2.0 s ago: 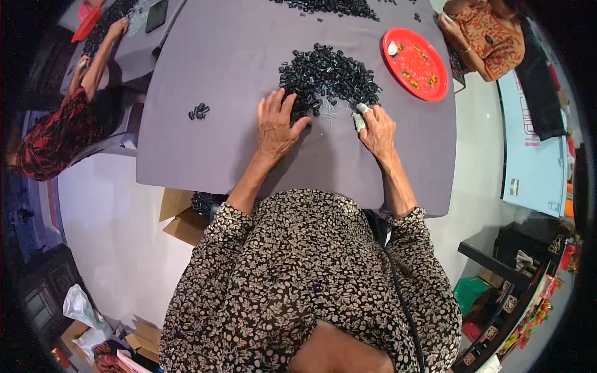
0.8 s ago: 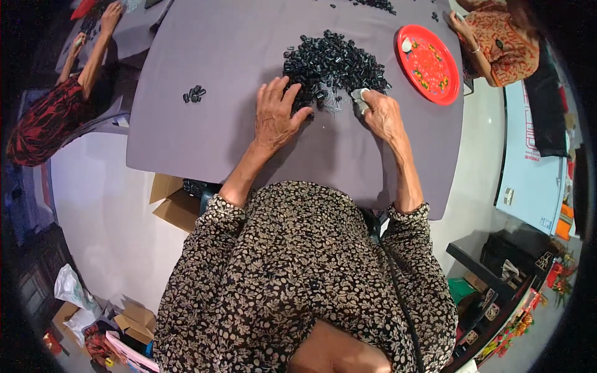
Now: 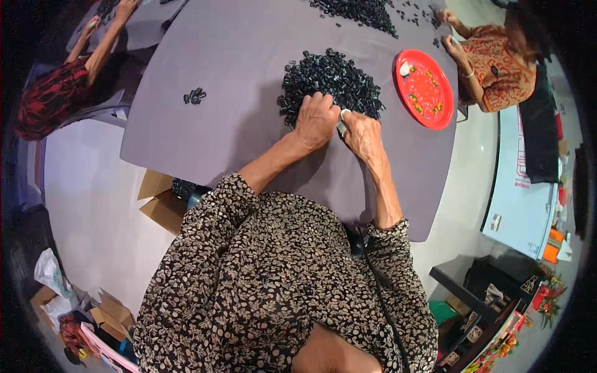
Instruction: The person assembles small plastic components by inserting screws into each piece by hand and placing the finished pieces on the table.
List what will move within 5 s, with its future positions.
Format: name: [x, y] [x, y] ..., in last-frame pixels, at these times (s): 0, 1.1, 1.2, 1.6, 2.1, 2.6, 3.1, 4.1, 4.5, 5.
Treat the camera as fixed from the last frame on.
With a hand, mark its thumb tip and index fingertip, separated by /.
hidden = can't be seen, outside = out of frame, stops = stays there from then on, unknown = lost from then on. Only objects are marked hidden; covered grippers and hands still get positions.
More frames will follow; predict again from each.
small black plastic piece: hidden [348, 101] [348, 100] [352, 98] [357, 97] [361, 98] [365, 101] [367, 96] stops
thin silver screw: hidden hidden hidden [356, 97] [363, 95] [367, 97] [369, 96] [373, 94] stops
left hand: [335, 117]/[330, 116] [341, 97]/[348, 96] [342, 96]/[349, 95] unknown
right hand: [348, 125]/[347, 121] [360, 107]/[357, 101] [360, 105]/[356, 99] [361, 105]/[360, 97] [376, 108]/[374, 93] [387, 115]/[382, 94] [383, 121]/[383, 100] [384, 104]/[380, 88] stops

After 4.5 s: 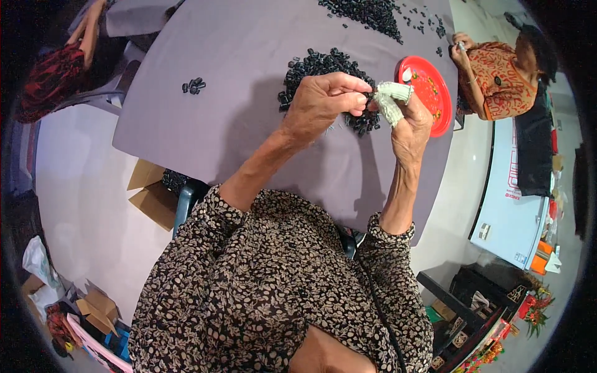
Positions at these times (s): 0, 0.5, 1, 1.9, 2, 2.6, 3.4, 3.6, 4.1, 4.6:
small black plastic piece: [368, 95] [369, 97] [369, 98] [381, 38] [382, 41] [368, 48] [387, 74] [390, 71] [398, 77] [398, 79]
thin silver screw: [373, 94] [375, 95] [379, 75] [386, 34] [386, 39] [373, 46] [390, 62] [394, 66] [404, 77] [403, 78]
small black plastic piece: hidden hidden hidden hidden hidden hidden [391, 78] [393, 74] [403, 86] [402, 86]
left hand: [362, 100]/[368, 91] [365, 103]/[371, 93] [364, 101]/[369, 95] [376, 39]/[380, 36] [377, 43]/[380, 40] [364, 52]/[365, 47] [385, 76]/[388, 70] [388, 76]/[390, 69] [397, 78]/[399, 73] [396, 82]/[400, 77]
right hand: [382, 102]/[381, 87] [381, 104]/[380, 91] [383, 108]/[381, 93] [342, 107]/[339, 103] [339, 104]/[338, 101] [333, 102]/[335, 102] [392, 89]/[395, 77] [393, 89]/[399, 75] [404, 94]/[411, 80] [409, 94]/[412, 80]

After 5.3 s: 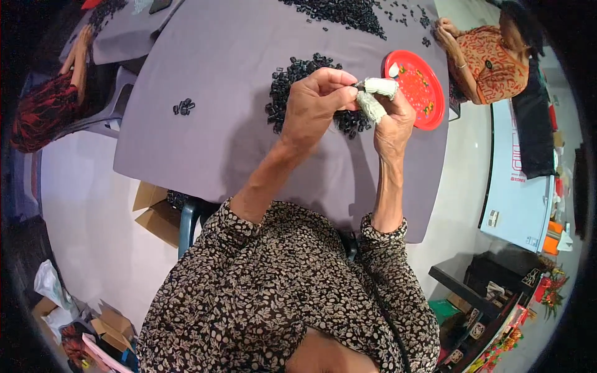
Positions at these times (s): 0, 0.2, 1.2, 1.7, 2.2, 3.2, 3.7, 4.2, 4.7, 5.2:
small black plastic piece: [361, 88] [359, 90] [372, 82] [364, 84] [359, 84] [351, 90] hidden hidden hidden hidden
left hand: [354, 91]/[355, 81] [353, 90]/[354, 81] [357, 93]/[359, 87] [355, 93]/[356, 81] [352, 92]/[352, 82] [340, 79]/[349, 86] [347, 93]/[349, 98] [356, 101]/[356, 104] [354, 106]/[352, 109] [358, 111]/[354, 115]
right hand: [362, 97]/[366, 83] [366, 98]/[367, 86] [385, 86]/[378, 76] [375, 88]/[373, 73] [365, 90]/[364, 75] [352, 103]/[358, 83] [348, 106]/[354, 86] [362, 112]/[365, 97] [349, 112]/[363, 105] [351, 117]/[363, 112]

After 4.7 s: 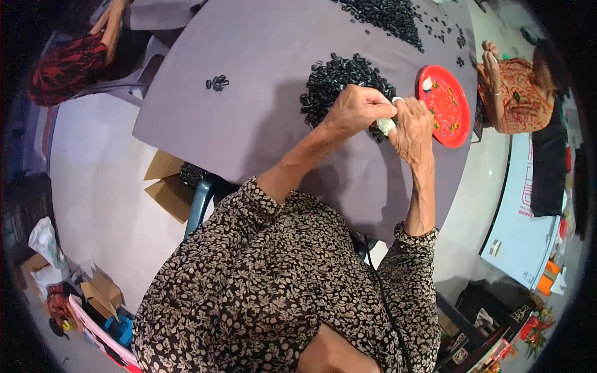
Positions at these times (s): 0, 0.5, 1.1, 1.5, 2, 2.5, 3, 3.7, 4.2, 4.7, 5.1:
left hand: [390, 112]/[387, 115] [393, 118]/[388, 121] [253, 77]/[248, 75] [221, 83]/[215, 79] [344, 127]/[341, 126] [352, 136]/[352, 142] [327, 106]/[327, 102] [337, 115]/[336, 116] [335, 114]/[334, 115] [360, 102]/[361, 102] [400, 94]/[405, 88]
right hand: [384, 117]/[398, 113] [384, 122]/[396, 120] [390, 135]/[389, 130] [370, 136]/[373, 135] [372, 146]/[376, 138] [362, 153]/[364, 141] [368, 140]/[365, 136] [366, 136]/[364, 133] [366, 136]/[363, 132] [378, 129]/[375, 125] [422, 102]/[419, 91]

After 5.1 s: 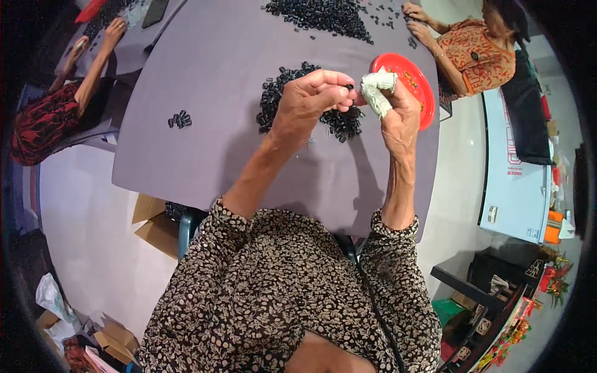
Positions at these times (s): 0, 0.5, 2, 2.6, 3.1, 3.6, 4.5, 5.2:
small black plastic piece: [349, 87] [352, 85] [318, 71] [314, 69] [314, 72] [339, 85] stops
thin silver screw: hidden [359, 85] [323, 67] [318, 63] [318, 68] [345, 82] [347, 86] hidden
left hand: [343, 91]/[349, 83] [347, 89]/[352, 81] [316, 75]/[319, 69] [309, 74]/[311, 68] [310, 78]/[313, 71] [334, 90]/[338, 81] [338, 93]/[342, 83] [338, 93]/[340, 84]
right hand: [369, 92]/[364, 83] [373, 92]/[368, 79] [351, 113]/[345, 106] [299, 145]/[296, 142] [312, 130]/[312, 126] [363, 90]/[358, 75] [366, 89]/[364, 73] [354, 91]/[350, 75]

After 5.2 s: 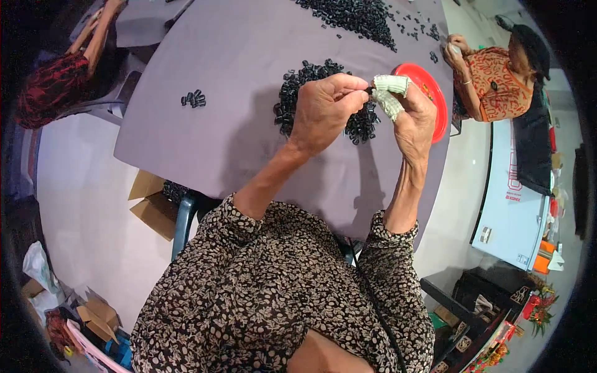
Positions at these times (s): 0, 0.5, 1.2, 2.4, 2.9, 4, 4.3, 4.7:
small black plastic piece: [366, 90] [364, 92] [361, 94] hidden hidden [199, 98] hidden hidden
left hand: [364, 97]/[366, 88] [359, 94]/[362, 90] [354, 88]/[359, 92] [368, 111]/[366, 113] [365, 111]/[362, 115] [201, 101]/[193, 98] [213, 99]/[206, 91] [289, 110]/[285, 105]
right hand: [379, 97]/[377, 81] [374, 100]/[373, 82] [370, 110]/[373, 96] [371, 117]/[376, 107] [360, 115]/[372, 114] [371, 149]/[372, 146] [361, 145]/[365, 142] [351, 140]/[357, 138]

